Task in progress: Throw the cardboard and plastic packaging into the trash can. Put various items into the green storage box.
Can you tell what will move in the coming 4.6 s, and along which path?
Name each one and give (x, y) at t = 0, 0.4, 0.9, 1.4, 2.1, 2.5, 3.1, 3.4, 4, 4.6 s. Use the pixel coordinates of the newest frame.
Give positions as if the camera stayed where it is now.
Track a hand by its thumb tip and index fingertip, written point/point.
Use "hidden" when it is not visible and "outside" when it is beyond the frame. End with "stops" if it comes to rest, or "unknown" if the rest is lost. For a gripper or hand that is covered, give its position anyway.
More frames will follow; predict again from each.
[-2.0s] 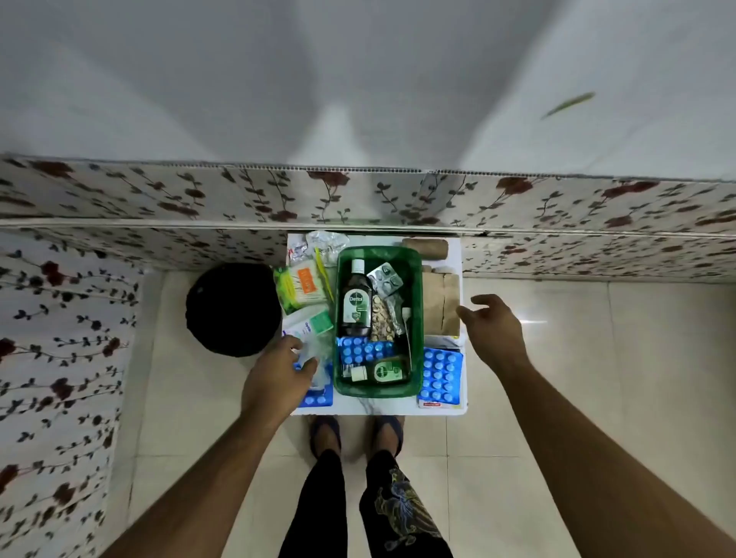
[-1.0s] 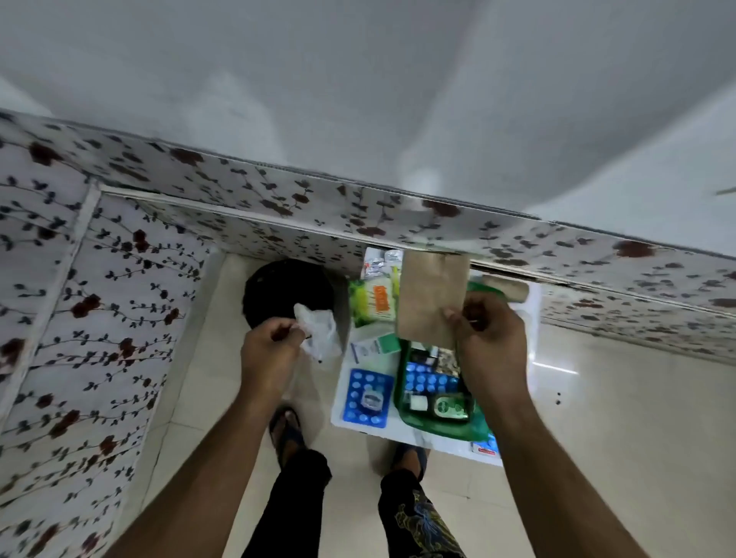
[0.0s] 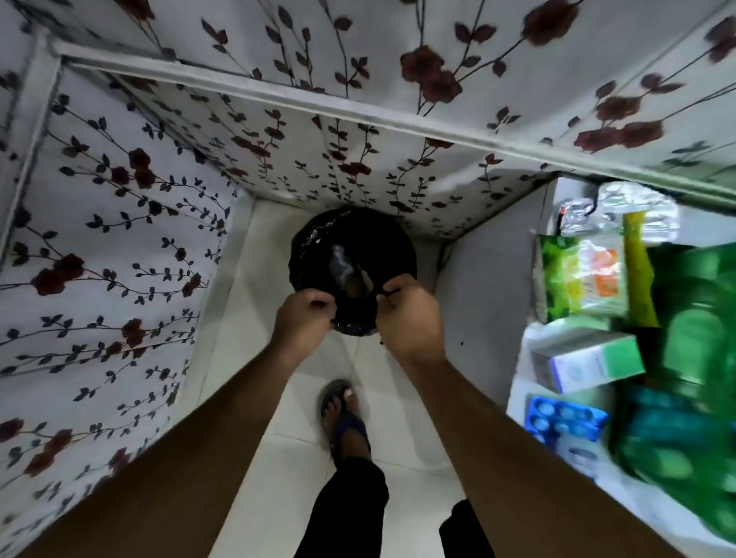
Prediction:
white and green medicine carton: (592, 361) (590, 359) (588, 357) (665, 375) outside outside outside stops
small petroleum jelly jar: (578, 454) (578, 454) (578, 454) (578, 454) (578, 454) (578, 454) (578, 454) (581, 455) outside outside
left hand: (329, 307)/(335, 302) (465, 343)/(475, 331) (593, 397)/(578, 333) (715, 427)/(673, 388) outside outside (624, 326)/(650, 314) (621, 501)/(619, 434) outside outside
right hand: (387, 296)/(386, 289) (643, 357)/(623, 346) outside outside outside outside outside outside outside outside

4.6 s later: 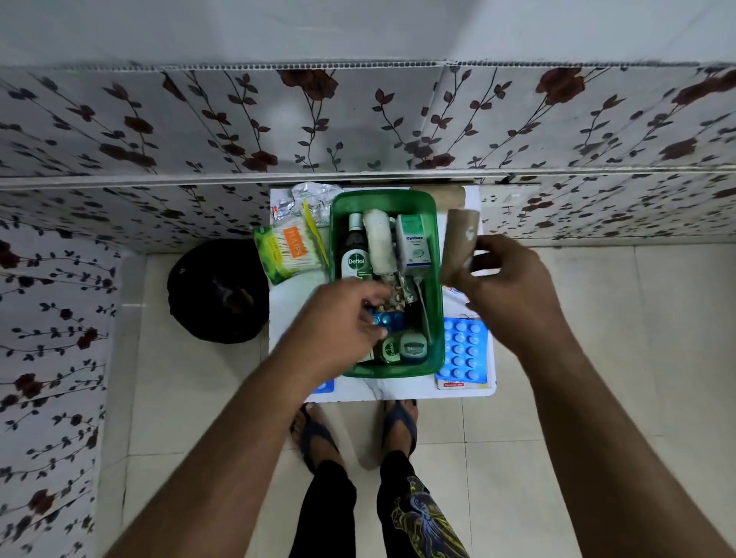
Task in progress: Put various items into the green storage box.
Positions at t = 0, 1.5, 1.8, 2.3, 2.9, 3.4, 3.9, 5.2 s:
brown bandage roll with white marks: (459, 245) (351, 332) stops
blue blister pack: (323, 387) (298, 364) (266, 309) (409, 331) (396, 321) stops
white ointment tube: hidden (460, 285) (470, 253) (505, 259) (388, 248) (339, 249) stops
green and yellow cotton swab packet: (291, 245) (291, 245) (291, 245) (291, 245) (291, 245) (291, 245) (297, 241) (390, 240)
plain brown bandage roll: (439, 197) (439, 197) (439, 197) (439, 197) (439, 197) (439, 197) (429, 189) (485, 234)
left hand: (379, 329)/(390, 293) (296, 358)/(275, 341) (265, 307)/(257, 271) (394, 312)/(394, 288) (305, 263)/(312, 247) (273, 292)/(280, 277) (299, 281)/(274, 217) (363, 261)/(376, 212)
right hand: (455, 266)/(455, 247) (454, 292)/(457, 280) (466, 267)/(475, 257) (499, 253)/(508, 246) (377, 237)/(389, 248) (349, 232)/(360, 243) (441, 206)/(435, 179) (480, 245)/(494, 229)

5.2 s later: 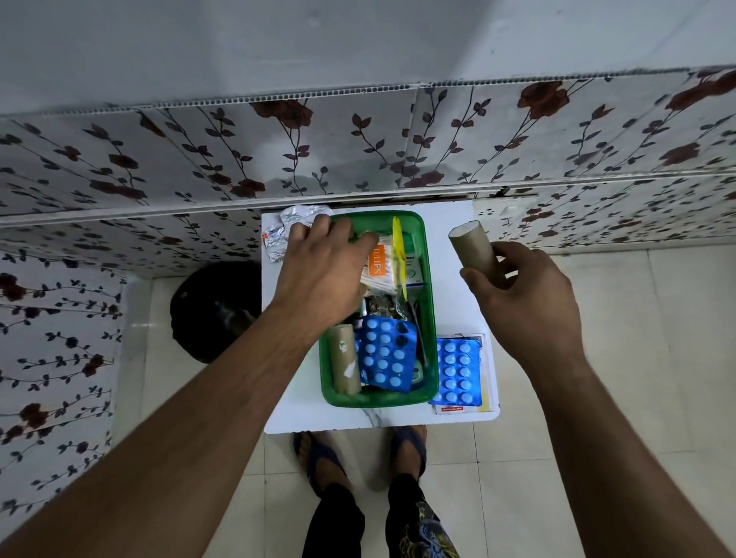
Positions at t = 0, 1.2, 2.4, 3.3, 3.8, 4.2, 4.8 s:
plain brown bandage roll: (476, 253) (369, 362) (369, 362) hidden hidden hidden hidden
silver foil pill strips: (292, 227) (292, 227) (299, 247) (391, 360) (372, 368) stops
blue blister pack: (458, 372) (458, 372) (468, 350) (482, 323) (366, 333) (356, 322) (382, 322)
Hansaplast plaster packet: hidden hidden (456, 390) (456, 390) (456, 390) (456, 390) (463, 373)
left hand: (353, 285)/(365, 234) (275, 291)/(273, 277) (260, 263)/(264, 253) (358, 346)/(370, 321) (290, 317)/(302, 306) (283, 326)/(298, 314) (288, 316)/(302, 310)
right hand: (471, 266)/(486, 247) (457, 313)/(462, 302) (486, 333)/(490, 326) (505, 296)/(509, 286) (389, 327)/(396, 300) (364, 348)/(366, 323) (460, 359)/(494, 338)

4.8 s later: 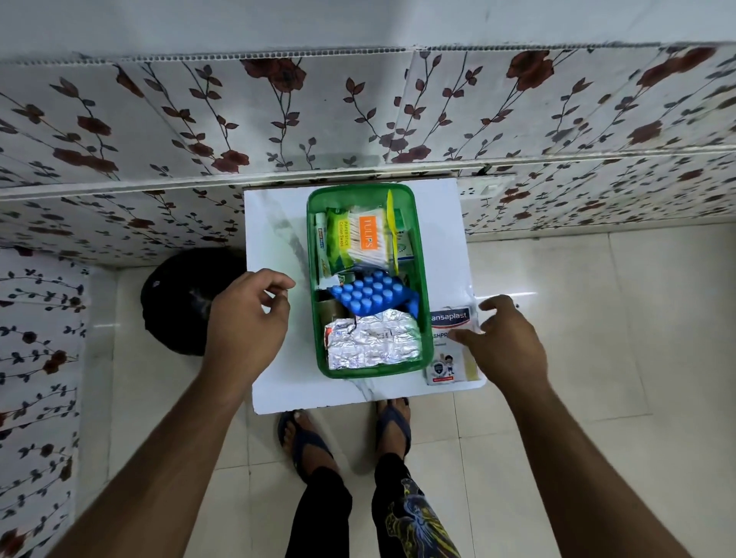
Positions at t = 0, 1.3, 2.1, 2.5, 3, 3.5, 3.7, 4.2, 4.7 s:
Hansaplast plaster packet: (453, 344) (358, 233) stops
Hansaplast plaster packet: hidden (454, 347) (488, 315) (359, 325) (346, 330) (342, 328) (340, 325) (339, 325) (340, 319)
left hand: (280, 292)/(295, 286) (347, 225)/(332, 180) (303, 243)/(293, 215) (270, 294)/(269, 264) (266, 295)/(264, 267) (266, 297)/(265, 270) (265, 295)/(265, 269) (275, 297)/(280, 274) (308, 298)/(314, 292)
right hand: (450, 331)/(480, 311) (463, 322)/(482, 310) (513, 290)/(514, 283) (376, 297)/(385, 278) (343, 341)/(349, 296) (349, 347)/(344, 294) (349, 349)/(345, 292) (334, 355)/(341, 294) (422, 290)/(426, 302)

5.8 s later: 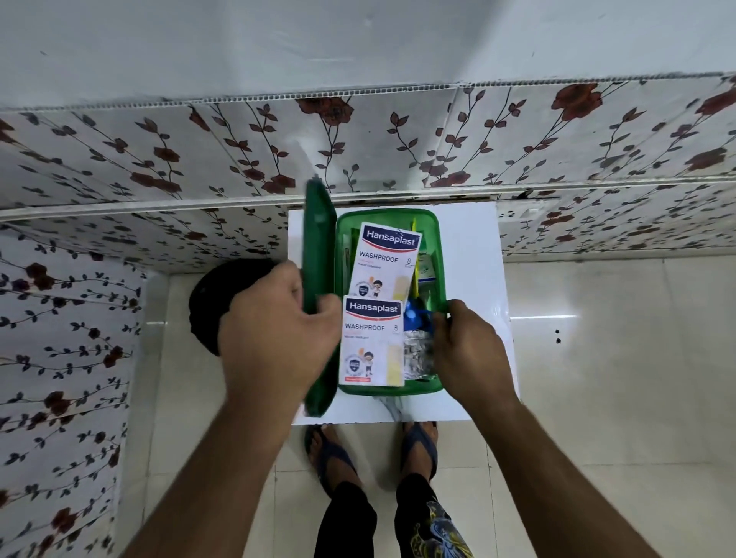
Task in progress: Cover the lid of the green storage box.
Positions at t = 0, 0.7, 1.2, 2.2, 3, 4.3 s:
green lid with yellow label: (320, 295) (363, 301) (389, 299) stops
left hand: (322, 296)/(294, 315) (354, 275)/(323, 256) (377, 287)/(351, 258) (355, 192)/(361, 220) (354, 264)/(350, 279) (361, 333)/(343, 293)
right hand: (439, 312)/(440, 327) (453, 299)/(446, 298) (428, 302)/(447, 272) (439, 205)/(420, 229) (437, 270)/(420, 261) (432, 330)/(442, 306)

